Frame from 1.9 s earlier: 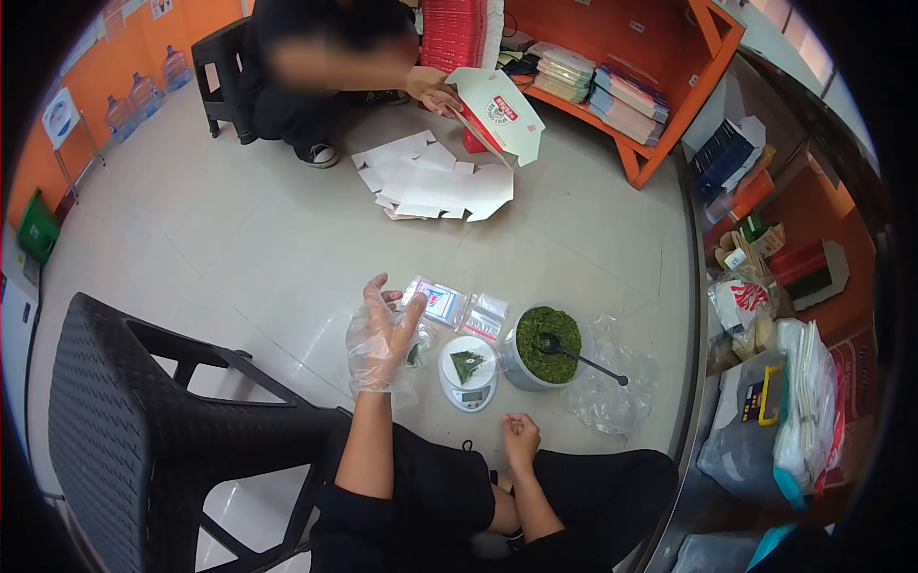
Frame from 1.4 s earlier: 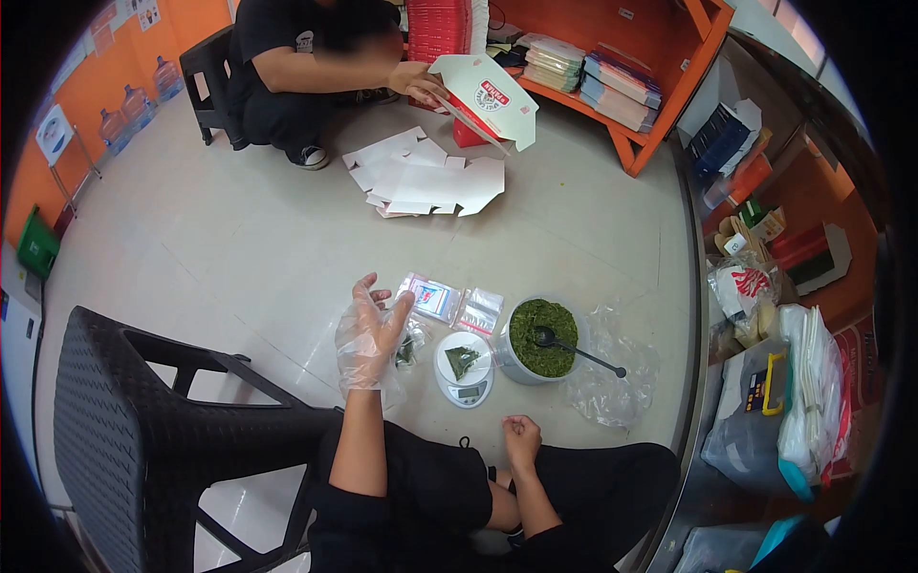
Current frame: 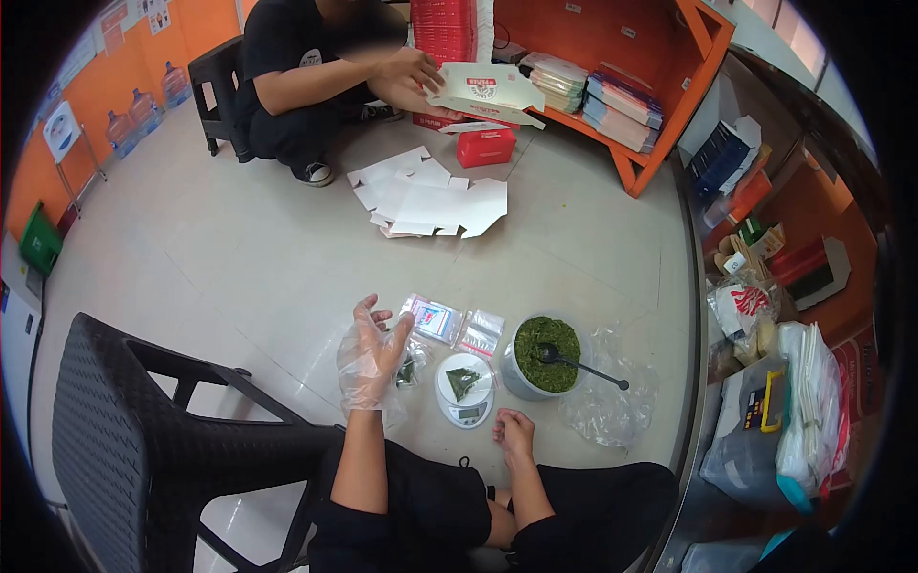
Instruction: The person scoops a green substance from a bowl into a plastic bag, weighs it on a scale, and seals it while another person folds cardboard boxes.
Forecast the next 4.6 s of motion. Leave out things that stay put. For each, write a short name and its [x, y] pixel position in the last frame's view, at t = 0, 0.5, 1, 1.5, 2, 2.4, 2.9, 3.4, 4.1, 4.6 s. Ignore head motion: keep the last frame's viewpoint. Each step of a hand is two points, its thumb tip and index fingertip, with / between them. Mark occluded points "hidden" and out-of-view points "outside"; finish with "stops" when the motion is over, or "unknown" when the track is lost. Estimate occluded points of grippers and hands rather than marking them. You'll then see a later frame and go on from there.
small clear bag of green paste: [462, 381] [487, 372] [533, 388] [517, 387] [519, 394] [519, 392] [523, 396] [515, 388] [526, 400] [404, 364]
left hand: [411, 318]/[374, 299] [457, 332]/[447, 311] [525, 373]/[526, 372] [518, 365]/[513, 368] [523, 372]/[520, 373] [524, 377]/[523, 377] [528, 382]/[523, 386] [517, 374]/[516, 374] [533, 385]/[531, 384] [312, 307]/[313, 302]
right hand: [501, 409]/[498, 411] [513, 373]/[513, 372] [561, 371]/[560, 370] [550, 375]/[549, 373] [544, 379]/[543, 375] [536, 382]/[536, 382] [538, 383]/[538, 381] [548, 386]/[550, 383] [565, 412]/[572, 417] [447, 370]/[450, 370]

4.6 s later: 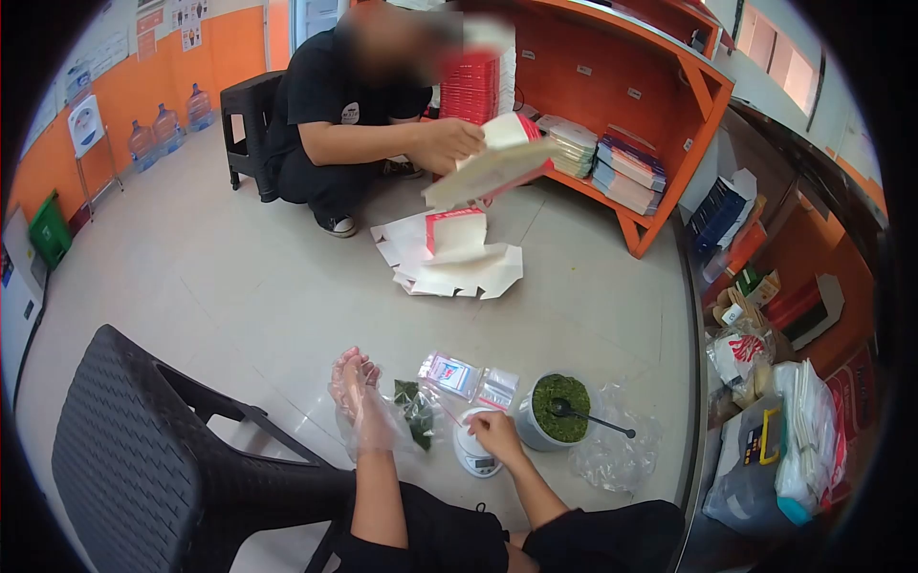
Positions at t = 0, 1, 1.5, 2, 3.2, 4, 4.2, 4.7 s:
small clear zip bag: hidden [485, 381] [573, 440] [581, 439] [581, 423] [565, 446] [565, 454] [532, 432]
left hand: [354, 356]/[354, 352] [462, 364]/[444, 357] [556, 443]/[551, 439] [574, 460]/[568, 452] [547, 431]/[542, 428] [563, 457]/[566, 424] [572, 481]/[587, 431] [552, 435]/[546, 412]
right hand: [471, 422]/[472, 422] [509, 367]/[512, 369] [593, 434]/[602, 418] [577, 459]/[579, 462] [597, 436]/[589, 436] [573, 452]/[581, 451] [575, 457]/[584, 457] [616, 415]/[611, 416]

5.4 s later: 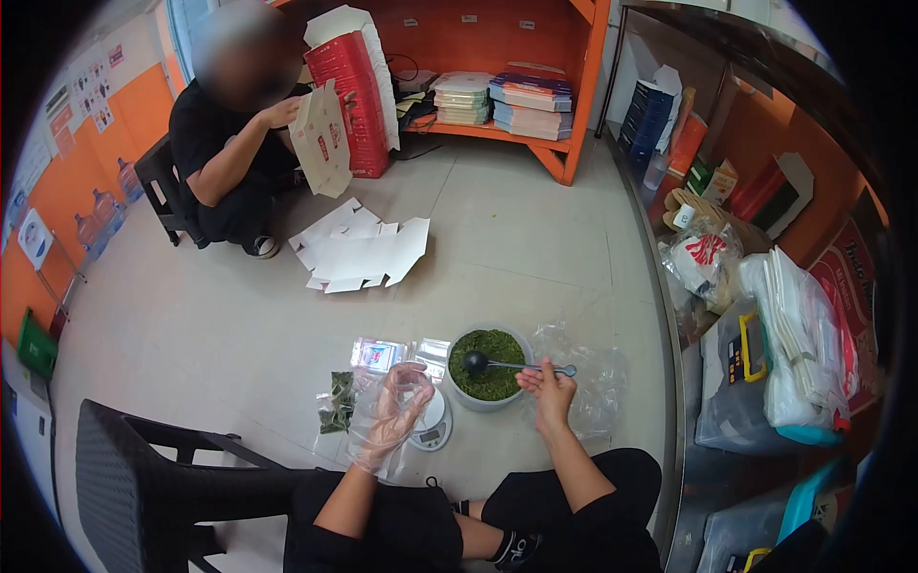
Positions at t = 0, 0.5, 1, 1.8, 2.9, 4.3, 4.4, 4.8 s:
small clear zip bag: [410, 394] [413, 395] [411, 398] [412, 400] [413, 398] [414, 396] [416, 397] [441, 360]
black long-handled spoon: [519, 365] [524, 370] [544, 356] [528, 374] [519, 379] [527, 384] [529, 382] [550, 367]
left hand: [432, 393]/[420, 370] [430, 394]/[422, 375] [434, 397]/[423, 374] [433, 400]/[421, 376] [437, 400]/[424, 374] [434, 394]/[418, 370] [435, 395]/[419, 371] [459, 365]/[449, 339]
right hand: [548, 357]/[533, 368] [551, 360]/[535, 369] [565, 354]/[555, 357] [540, 379]/[535, 376] [528, 378]/[521, 377] [541, 381]/[530, 381] [542, 381]/[531, 381] [571, 368]/[557, 368]

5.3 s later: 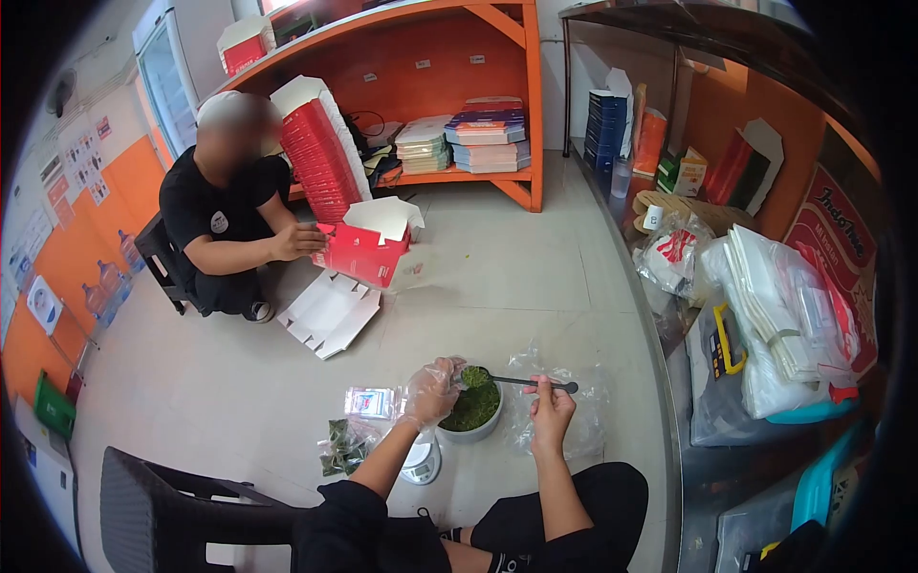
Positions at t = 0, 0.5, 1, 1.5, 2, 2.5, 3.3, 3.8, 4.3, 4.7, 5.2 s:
small clear zip bag: [450, 384] [461, 384] [451, 383] [451, 380] [444, 380] [443, 382] [475, 376] [434, 394] [439, 383] [447, 390] [397, 448]
black long-handled spoon: [518, 381] [485, 388] [473, 392] [476, 387] [499, 385] [495, 413] stops
left hand: [459, 384]/[462, 363] [474, 388]/[457, 362] [468, 380]/[449, 365] [464, 377]/[449, 366] [458, 371]/[443, 363] [464, 379]/[441, 362] [425, 402]/[395, 374] [395, 413]/[402, 396] [383, 402]/[382, 395] [294, 400]/[295, 396] [297, 398]/[297, 396]
right hand: [544, 377]/[532, 380] [492, 385]/[489, 383] [479, 405]/[481, 395] [486, 409]/[487, 397] [507, 399]/[507, 389] [510, 395]/[516, 388] [489, 371]/[492, 371] [447, 396]/[451, 394] [452, 388]/[455, 388] [458, 403]/[461, 402] [406, 449]/[410, 449]

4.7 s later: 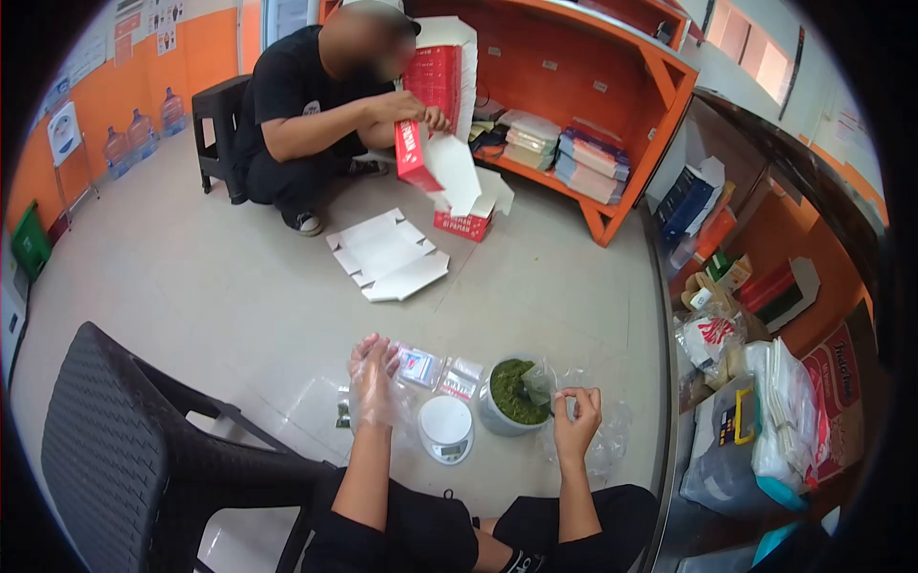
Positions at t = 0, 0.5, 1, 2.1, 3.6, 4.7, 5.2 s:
small clear zip bag: [542, 382] [447, 423] [449, 422] [449, 422] [511, 414] [515, 425] [517, 422]
left hand: [382, 342]/[374, 337] [387, 342]/[378, 337] [395, 345]/[384, 339] [391, 346]/[384, 343] [522, 406]/[521, 404] [520, 408]/[517, 408] [519, 416]/[515, 413]
right hand: [562, 398]/[565, 398] [469, 427]/[472, 429] [488, 471]/[491, 475] [482, 468]/[487, 470] [547, 406]/[547, 404] [533, 413]/[535, 411] [532, 417]/[534, 414]

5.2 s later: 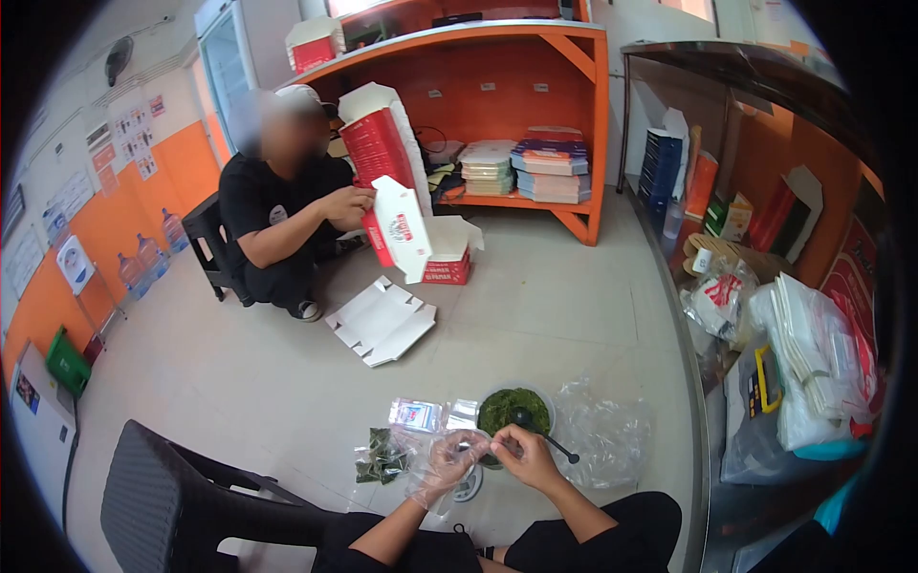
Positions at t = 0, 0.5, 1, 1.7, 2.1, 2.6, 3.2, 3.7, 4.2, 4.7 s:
small clear zip bag: [486, 453] [474, 452] [469, 466] [388, 503] [346, 443] [346, 443] hidden hidden hidden hidden
empty clear zip bag: hidden hidden hidden hidden hidden [450, 419] [428, 399] [494, 470] [503, 444] [499, 460]
left hand: [484, 446]/[483, 444] [469, 437]/[471, 440] [473, 445]/[475, 441] [294, 420]/[305, 419] [285, 419]/[292, 413] [309, 409]/[315, 406] [425, 416]/[411, 404] [492, 474]/[482, 466] [457, 443]/[446, 431] [492, 463]/[500, 465]
right hand: [495, 446]/[498, 442] [495, 450]/[500, 447] [489, 455]/[499, 455] [413, 490]/[421, 485] [423, 439]/[427, 436] [460, 415]/[459, 414] [451, 392]/[450, 392] [509, 476]/[507, 469] [510, 463]/[518, 464] [500, 469]/[506, 472]

